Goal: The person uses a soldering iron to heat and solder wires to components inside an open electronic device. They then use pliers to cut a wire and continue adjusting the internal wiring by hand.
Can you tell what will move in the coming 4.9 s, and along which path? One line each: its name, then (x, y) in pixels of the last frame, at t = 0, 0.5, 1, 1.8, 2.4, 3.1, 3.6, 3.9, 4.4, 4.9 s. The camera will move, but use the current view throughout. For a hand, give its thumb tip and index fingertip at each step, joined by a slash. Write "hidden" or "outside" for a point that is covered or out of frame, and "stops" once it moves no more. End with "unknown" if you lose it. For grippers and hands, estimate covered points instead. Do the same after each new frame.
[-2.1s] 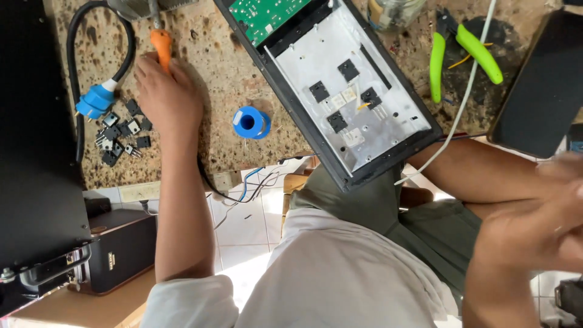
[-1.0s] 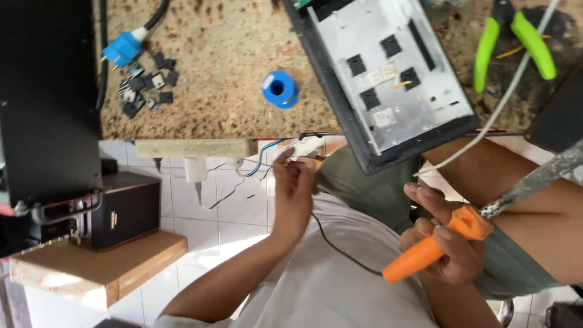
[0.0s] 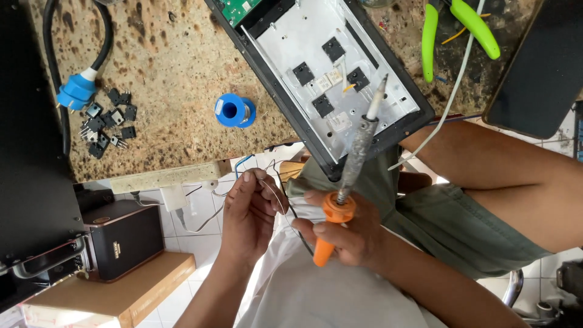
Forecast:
orange-handled soldering iron: (339, 208) (392, 234) (406, 224) (499, 199) (486, 218) (443, 200) (443, 191) (437, 178) stops
thin strand of solder wire: (271, 190) (295, 177) (311, 206) hidden hidden hidden hidden hidden hidden hidden
left hand: (250, 175)/(265, 178) (265, 170)/(269, 171) (299, 223)/(306, 210) (341, 95)/(333, 86) (347, 74)/(333, 80) (349, 85)/(325, 108) (342, 86)/(329, 106) stops
right hand: (300, 226)/(323, 226) (359, 262)/(344, 230) (384, 246)/(347, 218) (468, 220)/(427, 186) (458, 236)/(435, 213) (455, 214)/(419, 216) (469, 230)/(464, 203) (465, 219)/(454, 192) stops

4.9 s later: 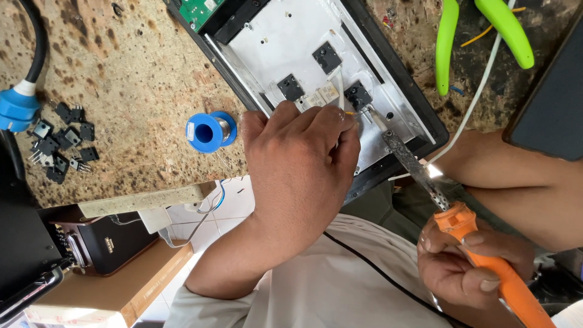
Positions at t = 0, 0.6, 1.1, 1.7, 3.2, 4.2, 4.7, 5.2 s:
orange-handled soldering iron: (455, 220) (456, 221) (468, 233) (455, 230) (453, 230) (485, 249) (506, 266) (501, 275)
thin strand of solder wire: hidden hidden (336, 127) (338, 122) (345, 117) (296, 162) hidden hidden
left hand: (345, 121)/(327, 152) (344, 125)/(334, 146) (332, 135)/(326, 145) (333, 132)/(321, 148) (333, 128)/(336, 131) (291, 165)/(289, 162) (341, 114)/(331, 113) (359, 96)/(333, 115)
right hand: (494, 282)/(475, 237) (492, 282)/(478, 243) (484, 249)/(437, 254) (495, 296)/(474, 252) (493, 298)/(474, 252) (512, 283)/(471, 271) (495, 216)/(470, 213) (524, 323)/(478, 283)

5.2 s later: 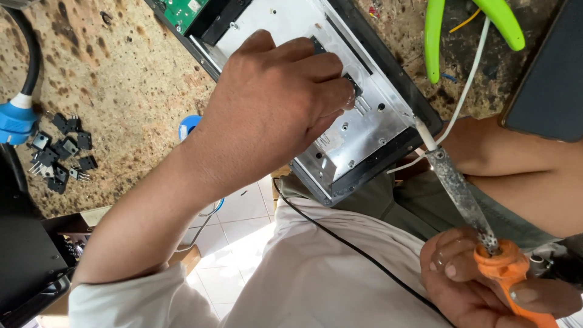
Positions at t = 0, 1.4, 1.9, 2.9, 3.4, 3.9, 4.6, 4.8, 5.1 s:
orange-handled soldering iron: (500, 261) (461, 241) (457, 233) (445, 220) (444, 221) (443, 222) (439, 219) (434, 223) (428, 226)
left hand: (343, 86)/(318, 106) (331, 83)/(333, 100) (336, 90)/(336, 96) (331, 93)/(333, 102) (338, 83)/(335, 99) (338, 100)/(335, 97) stops
right hand: (525, 308)/(477, 270) (471, 259)/(429, 250) (461, 259)/(464, 250) (455, 253)/(463, 234) (458, 254)/(446, 234) (449, 251)/(460, 236) (448, 255)/(453, 233) (433, 247)/(436, 236) (432, 256)/(433, 248)

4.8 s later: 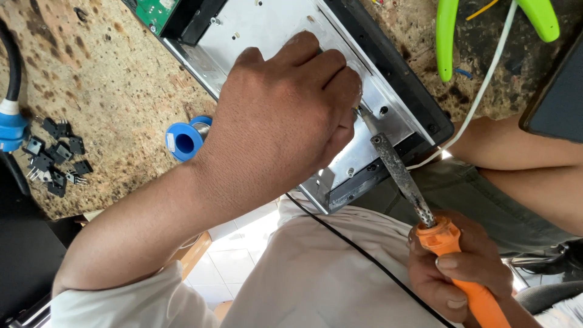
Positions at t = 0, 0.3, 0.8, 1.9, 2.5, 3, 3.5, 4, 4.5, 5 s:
orange-handled soldering iron: (438, 235) (432, 237) (434, 240) (418, 242) (447, 277) (446, 282) (475, 299) (401, 291) outside (11, 25)
left hand: (332, 105)/(325, 102) (333, 106)/(326, 100) (335, 109)/(329, 101) (337, 107)/(333, 103) (334, 111)/(331, 105) (330, 106)/(335, 110) (336, 101)/(339, 108) outside outside/(35, 166) (37, 73)/(34, 83)
right hand: (436, 260)/(439, 250) (436, 269)/(436, 263) (433, 273)/(425, 267) (419, 290)/(409, 264) (430, 285)/(436, 275) (455, 273)/(436, 252) (438, 263)/(453, 268) (369, 318)/(366, 318) outside (362, 303)/(355, 282)

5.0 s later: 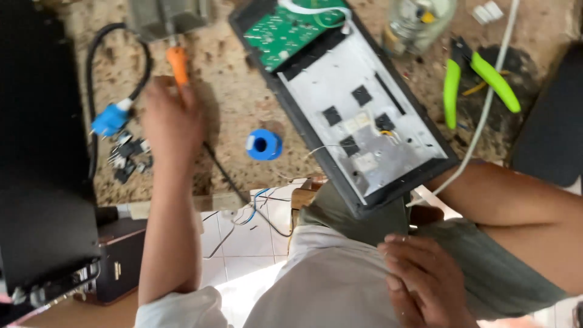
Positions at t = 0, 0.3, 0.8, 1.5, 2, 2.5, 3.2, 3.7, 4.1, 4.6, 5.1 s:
blue solder spool: (263, 144) (263, 144) (263, 144) (263, 144) (263, 144) (263, 144) (186, 153) stops
left hand: (186, 84)/(176, 90) (335, 128)/(332, 117) (384, 133)/(386, 124) (376, 100)/(387, 91) (261, 152)/(265, 151) (275, 156)/(237, 126) (188, 152)/(164, 146) (195, 147)/(178, 139) (195, 152)/(181, 137) (197, 152)/(183, 138) (187, 157)/(170, 142)
right hand: (394, 281)/(390, 259) (427, 208)/(429, 191) (422, 129)/(416, 137) (445, 190)/(449, 186) (535, 152)/(540, 149) (514, 184)/(494, 212) (488, 188)/(496, 165) (445, 154)/(447, 135) (419, 173)/(420, 159) (500, 190)/(468, 183) (453, 95)/(455, 90)

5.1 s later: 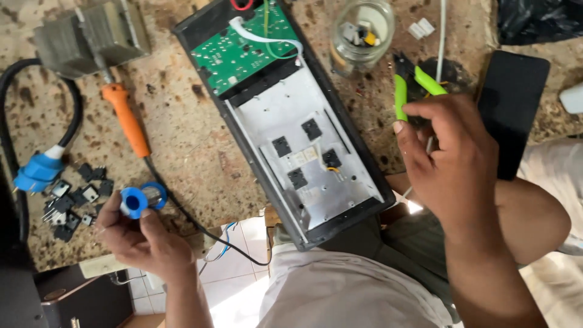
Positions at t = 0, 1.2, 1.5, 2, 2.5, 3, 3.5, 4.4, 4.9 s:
long white cable: (440, 64) (413, 146) (411, 150) (429, 144) (426, 137) (421, 136) (431, 143) (426, 140) (419, 141)
left hand: (141, 213)/(118, 197) (111, 248)/(89, 232) (299, 270)/(271, 227) (354, 233)/(324, 207) (351, 225)/(339, 207) (345, 208)/(348, 185) (351, 209)/(350, 199) stops
right hand: (406, 119)/(407, 115) (382, 226)/(387, 221) (359, 217)/(366, 211) (370, 189)/(372, 189) (381, 174)/(378, 177) (386, 199)/(387, 198) (387, 182)/(388, 186) (385, 180)/(382, 181) (371, 168)/(371, 170)

